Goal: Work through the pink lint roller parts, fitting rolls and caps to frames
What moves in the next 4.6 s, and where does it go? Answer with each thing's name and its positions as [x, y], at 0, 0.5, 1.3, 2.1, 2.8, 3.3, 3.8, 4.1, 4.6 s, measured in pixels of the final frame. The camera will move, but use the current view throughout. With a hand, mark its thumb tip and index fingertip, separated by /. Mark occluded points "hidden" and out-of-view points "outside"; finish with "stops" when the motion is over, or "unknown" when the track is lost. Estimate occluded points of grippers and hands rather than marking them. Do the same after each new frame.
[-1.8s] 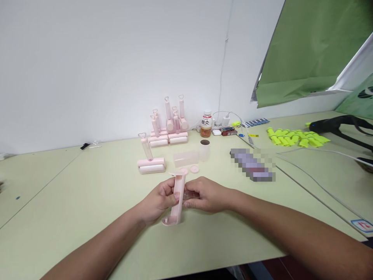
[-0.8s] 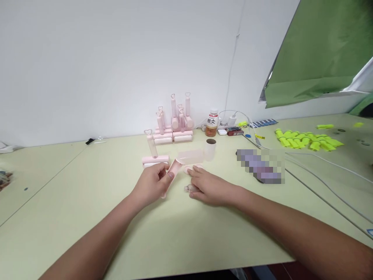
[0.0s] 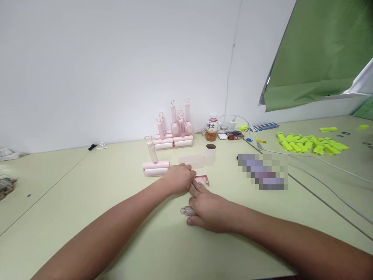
pink roller frame: [197, 180] [196, 173] [191, 173] stops
clear handle tube: [187, 211] [184, 199] [167, 192] [188, 198] [208, 158] stops
pink heart-shaped handle cap: hidden hidden hidden [202, 197] [215, 161] stops
clear handle tube: [153, 153] [153, 153] [153, 153] [153, 153] [153, 153] [153, 153] [153, 153] [152, 155] [141, 153]
pink heart-shaped handle cap: [149, 140] [149, 140] [149, 140] [149, 140] [149, 140] [149, 140] [149, 140] [148, 144] [119, 137]
left hand: [190, 181]/[189, 180] [187, 177]/[194, 172] [174, 177]/[170, 183] [196, 203]/[192, 180] [186, 192]/[187, 197] [181, 187]/[182, 193] [155, 161]/[148, 152] [160, 173]/[157, 165] [158, 171]/[147, 154]
right hand: [187, 222]/[192, 208] [188, 208]/[193, 202] [189, 199]/[200, 203] [193, 206]/[198, 206] [208, 162]/[211, 165] [217, 164]/[219, 165] [221, 162]/[222, 158] [201, 173]/[203, 176] [197, 180]/[196, 172]

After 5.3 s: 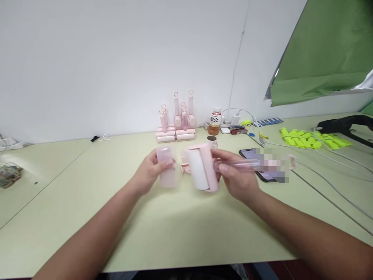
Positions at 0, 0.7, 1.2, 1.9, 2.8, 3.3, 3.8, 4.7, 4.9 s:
pink roller frame: [209, 166] [206, 163] [179, 176] [199, 201] [197, 198] [212, 201] [207, 207] stops
clear handle tube: [240, 165] [232, 161] [202, 184] [212, 228] [213, 218] [230, 198] [216, 191] [216, 191] hidden
pink heart-shaped handle cap: [287, 163] [251, 182] [231, 193] [235, 261] [235, 247] hidden hidden hidden hidden
white lint roll: [198, 169] [198, 165] [169, 174] [192, 191] [188, 181] [177, 171] [183, 175] [184, 175] [176, 167]
translucent roller cover: [167, 166] [170, 158] [168, 158] [165, 159] stops
round pink end cap: hidden hidden hidden hidden hidden [184, 160] [192, 172] [200, 169] [204, 173]
left hand: [174, 161]/[171, 155] [173, 164]/[172, 148] [178, 180]/[175, 157] [197, 203]/[202, 176] [195, 188]/[194, 169] [182, 178]/[178, 161] [183, 184]/[187, 167] [184, 184]/[186, 169] [177, 168]/[180, 163]
right hand: [217, 165]/[207, 152] [211, 159]/[208, 153] [203, 173]/[196, 162] [203, 195]/[202, 182] [200, 183]/[200, 174] [198, 178]/[198, 181] [197, 172]/[194, 174] [204, 170]/[195, 165] [202, 163]/[196, 165]

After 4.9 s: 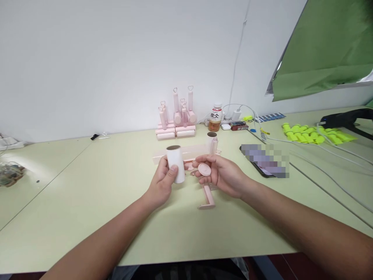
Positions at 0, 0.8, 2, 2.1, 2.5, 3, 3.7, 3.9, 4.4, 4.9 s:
white lint roll: [175, 163] [175, 164] [136, 147] [139, 150] [142, 149] stops
round pink end cap: [204, 169] [194, 189] [196, 185] [196, 185] [196, 181] [197, 181] [175, 172] [171, 170] stops
round pink end cap: hidden [186, 180] [190, 177] [190, 177] [192, 173] [194, 176] hidden hidden hidden hidden
left hand: [177, 164]/[179, 160] [172, 166]/[181, 161] [143, 148]/[132, 144] [145, 151]/[136, 146] [149, 149]/[144, 138] [194, 191]/[200, 187] [169, 168]/[166, 174] [170, 171]/[166, 177] [170, 172]/[167, 178] [167, 173]/[168, 180]
right hand: [202, 159]/[197, 161] [186, 184]/[181, 178] [186, 177]/[185, 171] [187, 177]/[185, 171] [194, 171]/[189, 165] [197, 162]/[184, 169] [187, 187]/[180, 185] [188, 193]/[180, 189] [207, 168]/[202, 167] [222, 190]/[218, 190]

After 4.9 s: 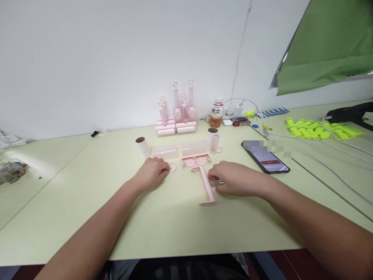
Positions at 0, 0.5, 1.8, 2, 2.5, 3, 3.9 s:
pink roller frame: [206, 186] [188, 185] [143, 186] [153, 150] [170, 160] [170, 162] [166, 161]
clear handle tube: [217, 182] [204, 184] [204, 201] [193, 198] [162, 195] [159, 207] [160, 194]
left hand: [167, 170]/[168, 176] [192, 179]/[189, 185] [154, 192]/[156, 187] [157, 152]/[151, 158] [166, 159]/[165, 161] [167, 163]/[165, 165] [155, 160]/[160, 158]
right hand: [223, 186]/[218, 186] [201, 189]/[200, 186] [210, 212]/[205, 217] [191, 211]/[199, 207] [162, 202]/[164, 192] [161, 214]/[162, 203] [160, 201]/[162, 191]

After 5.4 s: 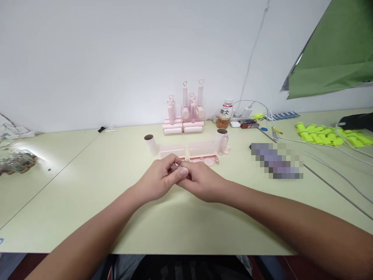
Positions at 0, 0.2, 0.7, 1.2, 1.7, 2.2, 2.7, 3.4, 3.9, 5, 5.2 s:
clear handle tube: [177, 168] [187, 177] [175, 177] [161, 163] [146, 150] stops
pink heart-shaped handle cap: hidden hidden [197, 186] [192, 192] [190, 181] [153, 147] [156, 154] stops
pink lint roller with heart handle: [200, 111] [200, 111] [200, 111] [200, 111] [200, 111] [200, 111] [200, 111] [199, 113] hidden [230, 163] [245, 152]
translucent roller cover: hidden hidden hidden hidden hidden hidden hidden hidden hidden [227, 168] [242, 158]
left hand: [187, 169]/[183, 172] [186, 165]/[179, 171] [186, 176]/[187, 178] [157, 150]/[162, 159] [153, 157]/[147, 158] [151, 160]/[149, 159] [150, 162]/[148, 160] [164, 166]/[151, 171] [175, 178]/[175, 178] unknown
right hand: [173, 178]/[175, 179] [185, 186]/[192, 188] [188, 193]/[195, 197] [189, 201]/[200, 204] [187, 183]/[196, 183] [155, 145]/[159, 148] [156, 155]/[159, 155] [199, 99]/[196, 90] unknown

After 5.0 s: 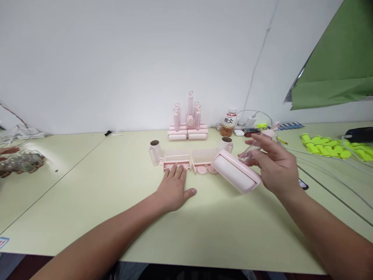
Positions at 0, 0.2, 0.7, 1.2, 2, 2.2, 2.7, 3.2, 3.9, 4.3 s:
pink lint roller with heart handle: [236, 171] [251, 161] [256, 158] [254, 162] [201, 170] [209, 176] [259, 133] [229, 153] [220, 195] [223, 196]
translucent roller cover: [233, 177] [248, 167] [252, 162] [251, 166] [195, 170] [202, 174] [221, 178] [210, 170] stops
right hand: [251, 150]/[250, 136] [272, 143]/[277, 127] [281, 142]/[288, 125] [278, 143]/[284, 126] [227, 179]/[223, 165] [222, 184]/[219, 169] [260, 143]/[259, 151] [236, 162]/[237, 163] [230, 195]/[225, 187] [236, 200]/[234, 185]

